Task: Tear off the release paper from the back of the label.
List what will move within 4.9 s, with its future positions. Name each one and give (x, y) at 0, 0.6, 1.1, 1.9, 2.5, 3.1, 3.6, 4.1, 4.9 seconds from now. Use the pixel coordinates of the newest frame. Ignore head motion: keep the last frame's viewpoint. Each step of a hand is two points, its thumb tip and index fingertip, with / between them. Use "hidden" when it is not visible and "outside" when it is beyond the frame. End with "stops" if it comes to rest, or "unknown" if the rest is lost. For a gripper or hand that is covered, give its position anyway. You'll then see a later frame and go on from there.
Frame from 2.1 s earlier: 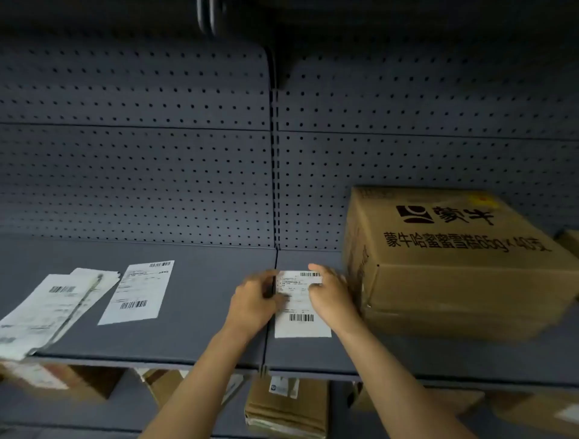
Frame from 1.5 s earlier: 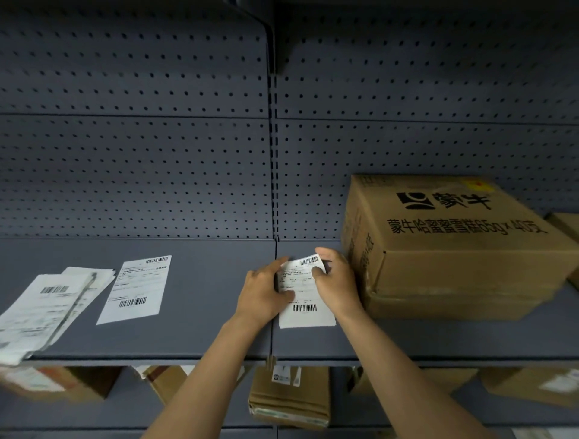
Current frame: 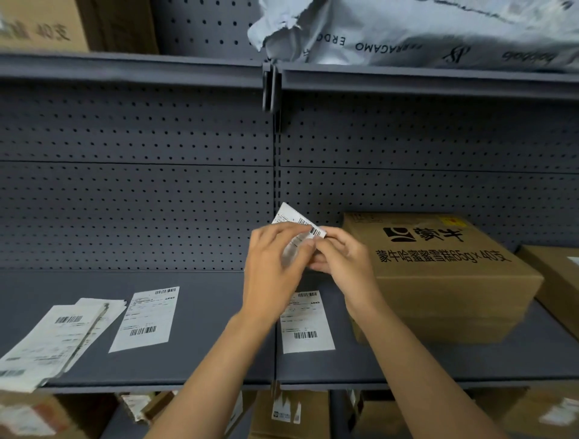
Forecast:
white printed shipping label: (296, 228) (303, 229) (313, 228) (307, 234) (296, 262) (299, 245) (287, 233) (268, 211) (233, 207)
translucent white release paper: hidden hidden hidden hidden hidden (306, 230) (311, 220) (317, 211) (322, 218)
left hand: (309, 240)/(311, 228) (303, 239)/(309, 227) (303, 239)/(312, 227) (302, 236)/(311, 226) (300, 237)/(310, 240) (274, 225)/(285, 228) (246, 211)/(257, 212) (222, 204)/(232, 205) (174, 206)/(187, 202)
right hand: (315, 240)/(311, 233) (321, 232)/(310, 229) (311, 231)/(299, 233) (310, 235)/(299, 236) (308, 240)/(303, 245) (320, 235)/(313, 241) (340, 225)/(330, 231) (356, 221)/(344, 226) (390, 214)/(377, 215)

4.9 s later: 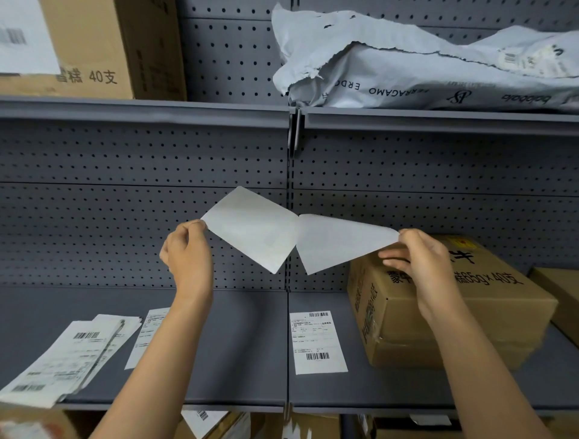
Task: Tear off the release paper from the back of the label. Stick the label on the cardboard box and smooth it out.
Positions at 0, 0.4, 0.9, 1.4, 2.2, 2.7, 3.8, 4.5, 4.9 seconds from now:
white printed shipping label: (252, 228) (240, 237) (219, 243) (225, 241) (239, 280) (260, 265) (409, 232) (460, 238) (447, 249)
translucent white release paper: (337, 240) (331, 248) (362, 243) (321, 313) (265, 330) (268, 321) stops
left hand: (196, 227)/(209, 223) (183, 226)/(195, 224) (167, 234)/(177, 234) (213, 239)/(224, 239) (226, 268)/(236, 270) (249, 245)/(258, 247) (375, 224)/(377, 231) (437, 228)/(433, 242) (426, 236)/(418, 253)
right hand: (401, 237)/(389, 237) (401, 231)/(390, 231) (417, 225)/(406, 223) (346, 272)/(335, 279) (286, 299)/(283, 307) (260, 278)/(265, 272) (447, 215)/(442, 220) (482, 223)/(478, 230) (466, 234)/(462, 239)

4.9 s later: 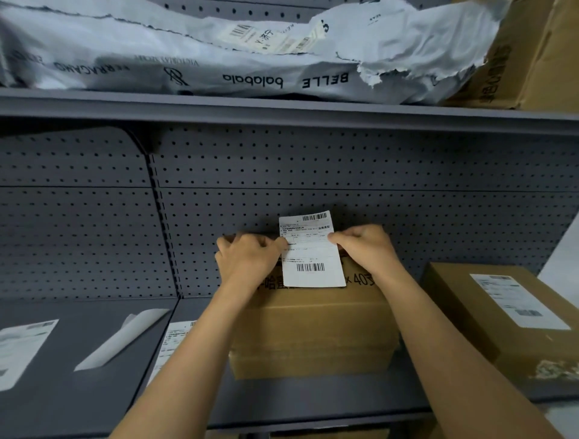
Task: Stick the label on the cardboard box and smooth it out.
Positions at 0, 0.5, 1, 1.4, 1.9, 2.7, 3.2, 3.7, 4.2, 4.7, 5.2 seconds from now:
white printed shipping label: (310, 250) (310, 258) (309, 261) (309, 264) (310, 268) (305, 265) stops
left hand: (286, 237)/(280, 255) (291, 248)/(280, 266) (292, 253)/(279, 266) (293, 256)/(275, 267) (299, 256)/(306, 247) (300, 262)/(302, 263) (290, 257)/(292, 261) (302, 260)/(302, 259) (292, 266)/(292, 252) (303, 260)/(305, 248) (291, 255)/(291, 248)
right hand: (329, 234)/(331, 239) (329, 246)/(330, 251) (329, 250)/(331, 255) (328, 253)/(333, 259) (319, 249)/(308, 242) (324, 256)/(319, 259) (331, 251)/(329, 265) (312, 254)/(305, 256) (326, 261)/(323, 250) (310, 252)/(302, 243) (328, 249)/(319, 248)

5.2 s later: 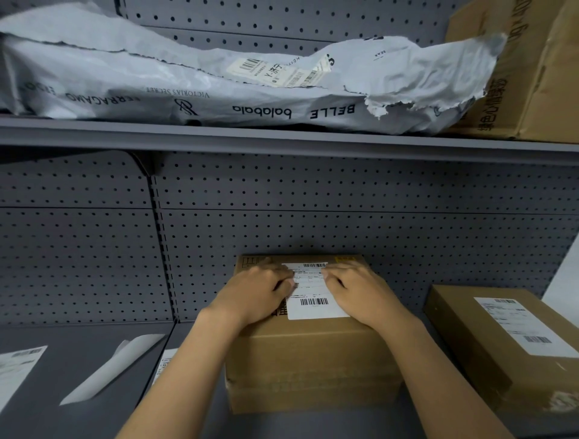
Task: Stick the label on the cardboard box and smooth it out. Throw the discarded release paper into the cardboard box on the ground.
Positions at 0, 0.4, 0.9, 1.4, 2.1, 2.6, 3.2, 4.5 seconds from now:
translucent white release paper: (113, 368) (113, 368) (113, 368) (113, 368) (113, 368) (113, 368) hidden (106, 339)
left hand: (293, 279)/(292, 270) (300, 280)/(300, 268) (292, 281)/(289, 268) (306, 298)/(296, 270) (294, 304)/(278, 270) (283, 303)/(272, 272) (185, 306)/(186, 289) (127, 319)/(122, 313)
right hand: (330, 273)/(321, 271) (318, 273)/(311, 268) (329, 275)/(321, 270) (315, 293)/(316, 272) (336, 297)/(338, 270) (340, 293)/(338, 270) (250, 281)/(246, 269) (161, 337)/(158, 334)

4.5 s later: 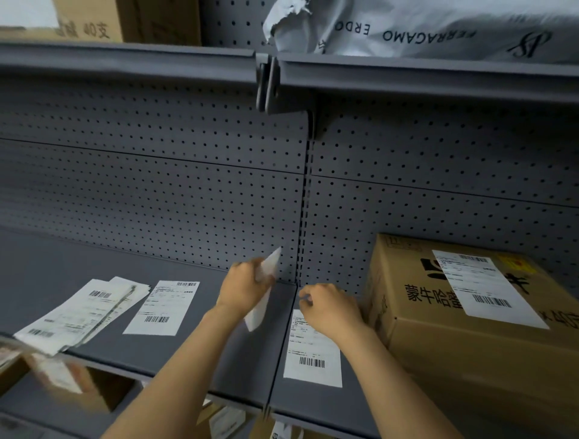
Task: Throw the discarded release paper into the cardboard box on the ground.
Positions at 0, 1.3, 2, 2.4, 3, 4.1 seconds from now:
translucent white release paper: (262, 290) (132, 323) outside outside outside outside
left hand: (271, 275)/(264, 268) (79, 313)/(57, 319) outside outside outside outside
right hand: (305, 298)/(298, 294) (164, 295)/(169, 279) outside outside outside outside

